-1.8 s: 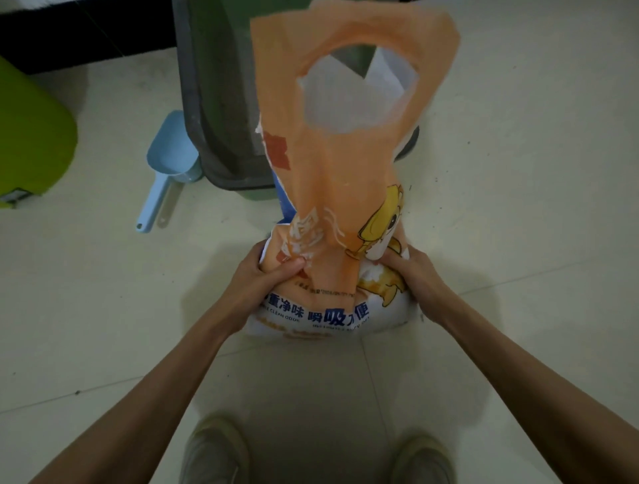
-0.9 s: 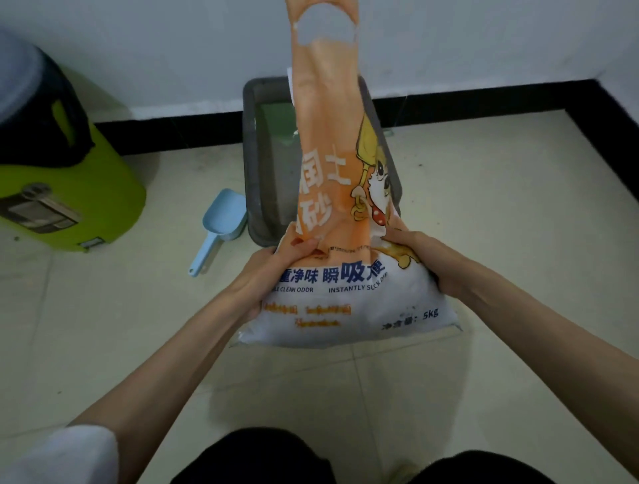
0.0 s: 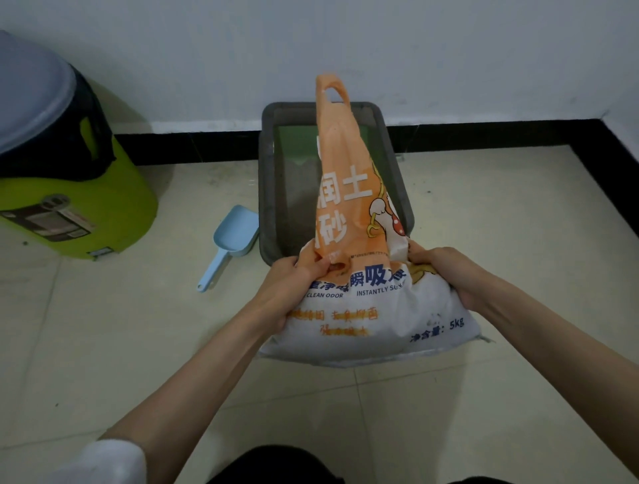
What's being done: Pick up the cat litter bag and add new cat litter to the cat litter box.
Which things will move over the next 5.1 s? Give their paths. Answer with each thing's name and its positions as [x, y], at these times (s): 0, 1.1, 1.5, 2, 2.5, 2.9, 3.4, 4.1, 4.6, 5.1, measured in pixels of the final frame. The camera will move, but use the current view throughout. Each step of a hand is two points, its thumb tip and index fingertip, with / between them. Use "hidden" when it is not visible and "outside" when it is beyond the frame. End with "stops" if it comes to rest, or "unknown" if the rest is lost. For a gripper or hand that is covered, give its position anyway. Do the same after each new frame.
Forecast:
orange and white cat litter bag: [357, 257] [356, 274] [355, 288] [347, 289] [346, 282] [345, 282] [348, 285] [355, 274] [351, 273] [350, 268]
left hand: [337, 255]/[328, 267] [327, 271]/[324, 269] [315, 288]/[312, 294] [302, 302]/[295, 310] [321, 187]/[327, 189] [326, 203]/[323, 221] [315, 217]/[314, 220] [305, 183]/[309, 199] [296, 174]/[301, 185] [293, 175]/[296, 184]
right hand: [402, 257]/[398, 267] [409, 270]/[397, 281] [399, 294]/[390, 300] [405, 315]/[396, 319] [381, 159]/[382, 182] [371, 216]/[375, 219] [384, 221]/[383, 227] [406, 215]/[406, 222] [394, 195]/[402, 203] [404, 183]/[410, 199]

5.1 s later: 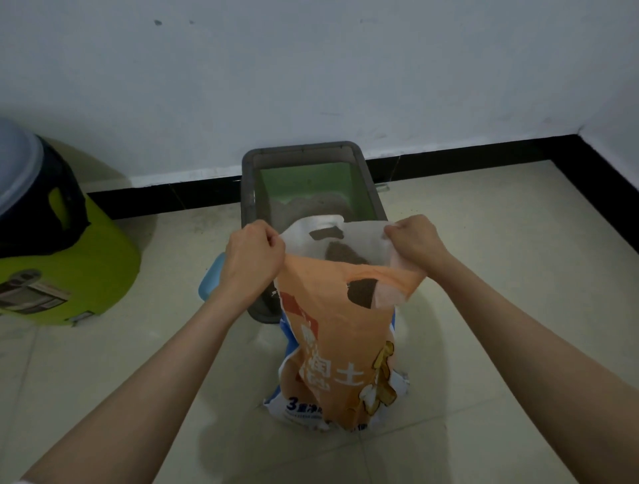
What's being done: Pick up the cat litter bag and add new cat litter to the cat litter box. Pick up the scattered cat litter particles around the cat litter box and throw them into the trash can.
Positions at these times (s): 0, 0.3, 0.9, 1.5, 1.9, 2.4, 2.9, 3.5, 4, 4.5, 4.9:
orange and white cat litter bag: [337, 329] [342, 327] [362, 383] outside hidden outside outside [595, 118] [590, 123] stops
left hand: [270, 232]/[275, 240] [262, 247]/[267, 257] [241, 351]/[209, 384] unknown
right hand: [388, 226]/[394, 245] [406, 244]/[414, 259] [491, 339]/[530, 380] unknown

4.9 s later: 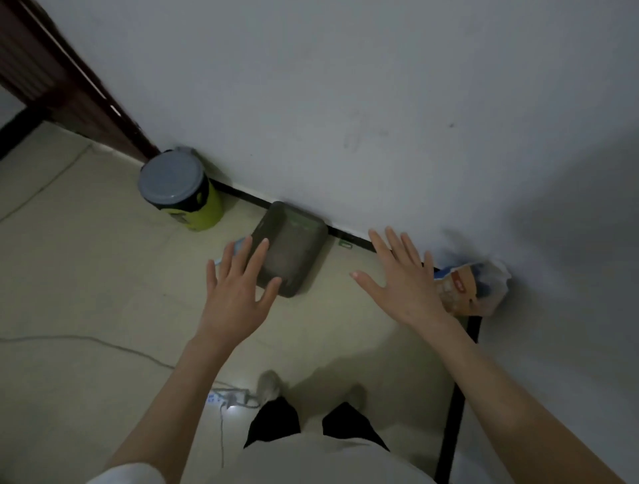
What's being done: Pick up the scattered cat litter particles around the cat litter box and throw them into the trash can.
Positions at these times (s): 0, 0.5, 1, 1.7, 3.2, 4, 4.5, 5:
left hand: [280, 276]/[264, 238] [104, 258]/[105, 223] [90, 177]/[101, 153] [117, 176]/[146, 169] [234, 318]/[240, 310] [239, 313]/[240, 310] [242, 312]/[242, 310] [264, 312]/[266, 309]
right hand: [355, 268]/[373, 226] [183, 255]/[209, 220] [164, 183]/[190, 159] [149, 203]/[184, 194] [248, 326]/[253, 317] [244, 315]/[247, 315] [256, 322]/[256, 321] [271, 309]/[264, 307]

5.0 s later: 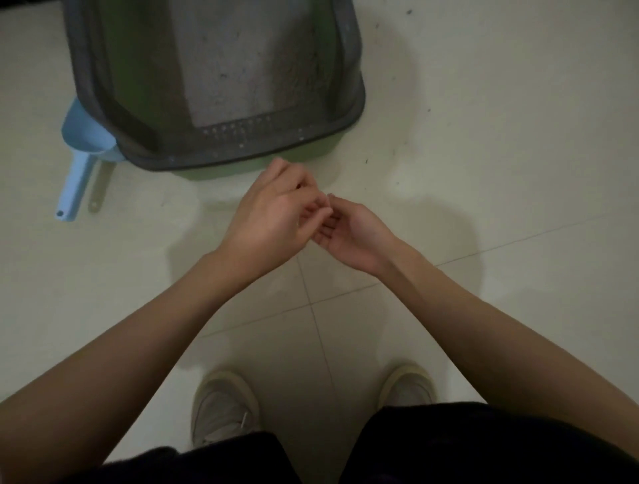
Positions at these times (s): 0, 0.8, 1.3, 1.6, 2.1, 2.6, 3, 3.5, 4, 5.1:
left hand: [329, 207]/[319, 203] outside [432, 13]/[418, 5] [418, 4]/[406, 1] [394, 81]/[384, 81] [391, 76]/[388, 80] [383, 60]/[388, 49] [374, 51]/[368, 54] [374, 45]/[367, 48] [376, 20]/[371, 26]
right hand: [322, 199]/[305, 204] outside [518, 7]/[514, 20] [498, 19]/[489, 33] [430, 102]/[425, 94] [419, 95]/[413, 101] [438, 86]/[432, 90] [411, 91]/[408, 95] [478, 33]/[480, 20] [517, 2]/outside

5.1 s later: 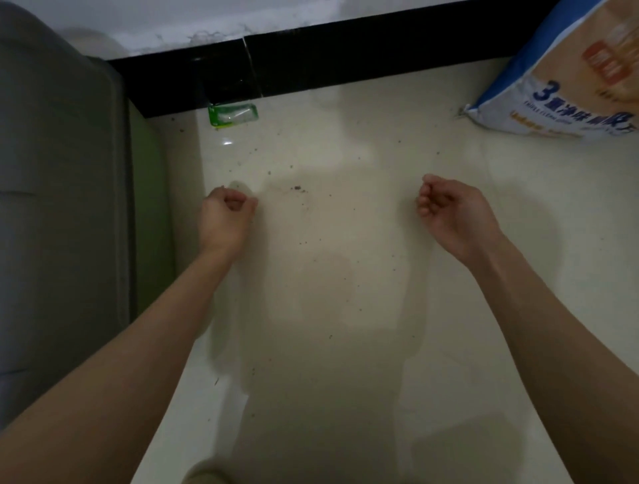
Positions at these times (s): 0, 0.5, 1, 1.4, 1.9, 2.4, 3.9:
left hand: [252, 196]/[249, 200] [253, 202]/[251, 196] [238, 185]/[237, 178] [257, 176]/[255, 171] [273, 165]/[269, 165] [271, 171]/[260, 166] [207, 194]/[206, 190]
right hand: [425, 193]/[422, 183] [413, 198]/[415, 197] [443, 167]/[445, 157] [433, 154]/[434, 150] [431, 138]/[422, 139] [396, 138]/[401, 136] [294, 161]/[294, 162]

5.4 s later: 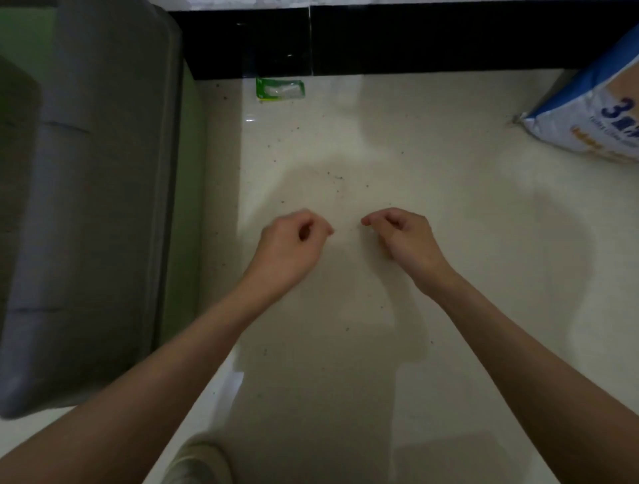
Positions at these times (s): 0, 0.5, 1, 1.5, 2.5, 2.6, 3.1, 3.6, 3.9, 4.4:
left hand: [320, 220]/[336, 234] [325, 156]/[349, 170] [311, 159]/[335, 167] [302, 235]/[315, 241] [378, 283]/[369, 277] [376, 285]/[368, 280] [368, 278]/[356, 279] [358, 259]/[362, 260] [360, 254]/[370, 272] [374, 267]/[370, 266]
right hand: [373, 217]/[360, 221] [364, 204]/[351, 190] [314, 243]/[310, 248] [410, 235]/[410, 234] [423, 268]/[432, 262] [422, 264]/[425, 260] [445, 253]/[451, 258] [425, 252]/[426, 248] [425, 250]/[422, 251] [416, 266]/[419, 262]

